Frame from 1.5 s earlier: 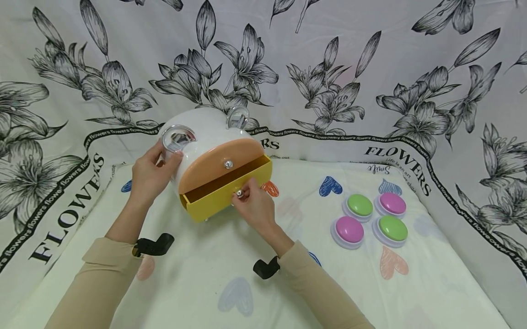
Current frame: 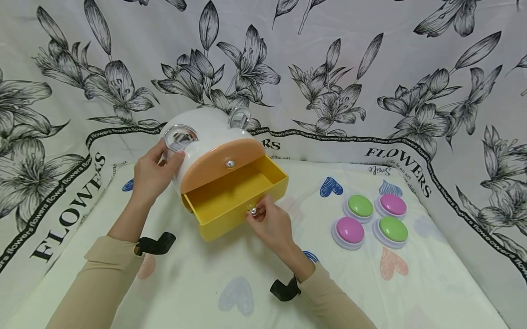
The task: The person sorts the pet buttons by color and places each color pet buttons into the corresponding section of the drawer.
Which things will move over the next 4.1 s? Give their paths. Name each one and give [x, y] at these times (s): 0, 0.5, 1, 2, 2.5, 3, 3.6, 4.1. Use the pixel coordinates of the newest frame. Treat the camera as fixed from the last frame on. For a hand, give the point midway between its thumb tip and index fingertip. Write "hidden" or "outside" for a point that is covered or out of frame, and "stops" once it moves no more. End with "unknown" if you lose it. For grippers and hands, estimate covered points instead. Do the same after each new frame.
right hand: [247, 213] [250, 219] [252, 223] [256, 228] [257, 229] [289, 224] [340, 220] [350, 229]

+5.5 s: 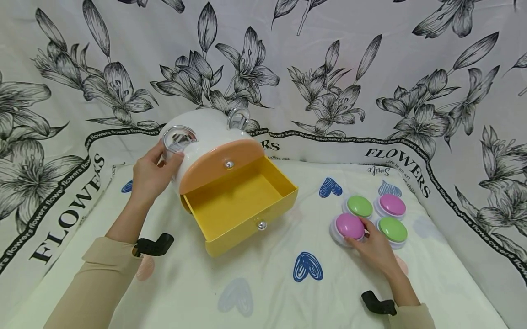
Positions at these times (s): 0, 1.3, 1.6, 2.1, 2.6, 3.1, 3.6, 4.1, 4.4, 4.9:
pink pet button: [348, 228] [326, 181] [314, 172] [283, 174] [256, 187] [234, 199] [220, 209] [213, 212] stops
right hand: [348, 227] [325, 180] [313, 171] [281, 173] [252, 187] [230, 198] [215, 208] [209, 210] stops

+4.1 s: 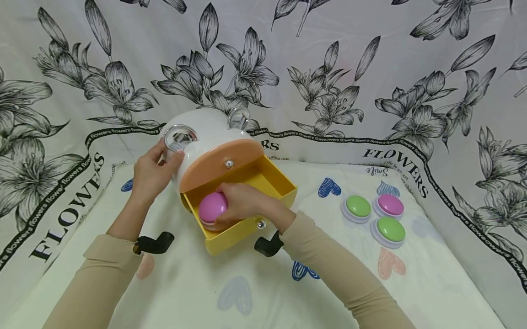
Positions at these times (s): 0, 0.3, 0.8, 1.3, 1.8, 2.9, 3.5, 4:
right hand: [209, 208] [209, 209] [210, 209] [215, 199] [235, 187] [319, 144] [360, 154] [381, 178]

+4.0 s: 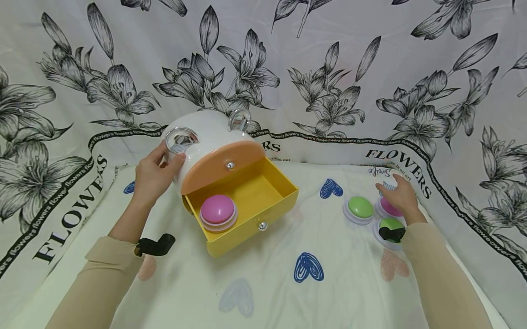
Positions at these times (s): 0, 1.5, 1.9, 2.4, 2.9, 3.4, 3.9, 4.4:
pink pet button: [389, 207] [390, 205] [385, 196] [372, 182] [355, 170] [332, 162] [307, 162] [280, 168]
right hand: [383, 178] [391, 204] [384, 195] [369, 179] [352, 167] [328, 160] [302, 161] [275, 166]

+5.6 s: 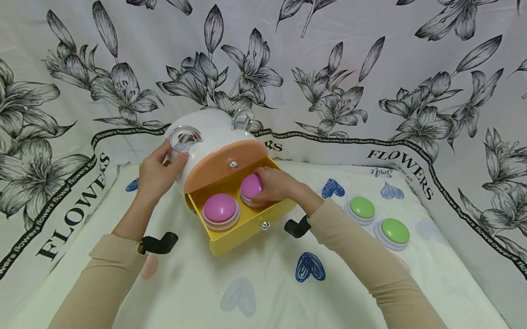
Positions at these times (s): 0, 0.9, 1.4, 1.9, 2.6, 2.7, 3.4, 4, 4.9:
right hand: [245, 188] [246, 185] [250, 175] [268, 190] [265, 225] [263, 227] [257, 228] [257, 226] [249, 213]

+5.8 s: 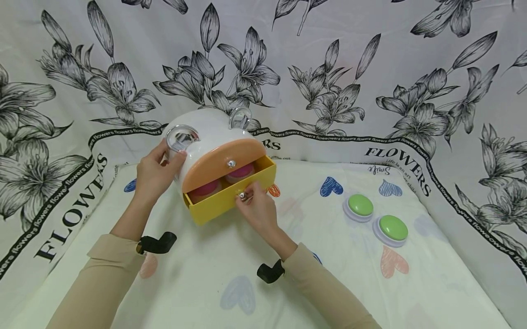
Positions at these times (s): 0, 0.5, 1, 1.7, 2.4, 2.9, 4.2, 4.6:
gray-green drawer: hidden [219, 208] [219, 208] [219, 208] [219, 208] [224, 204] [229, 201] [234, 202]
right hand: [235, 197] [230, 189] [226, 186] [226, 186] [231, 201] [229, 205] [233, 209] [238, 214]

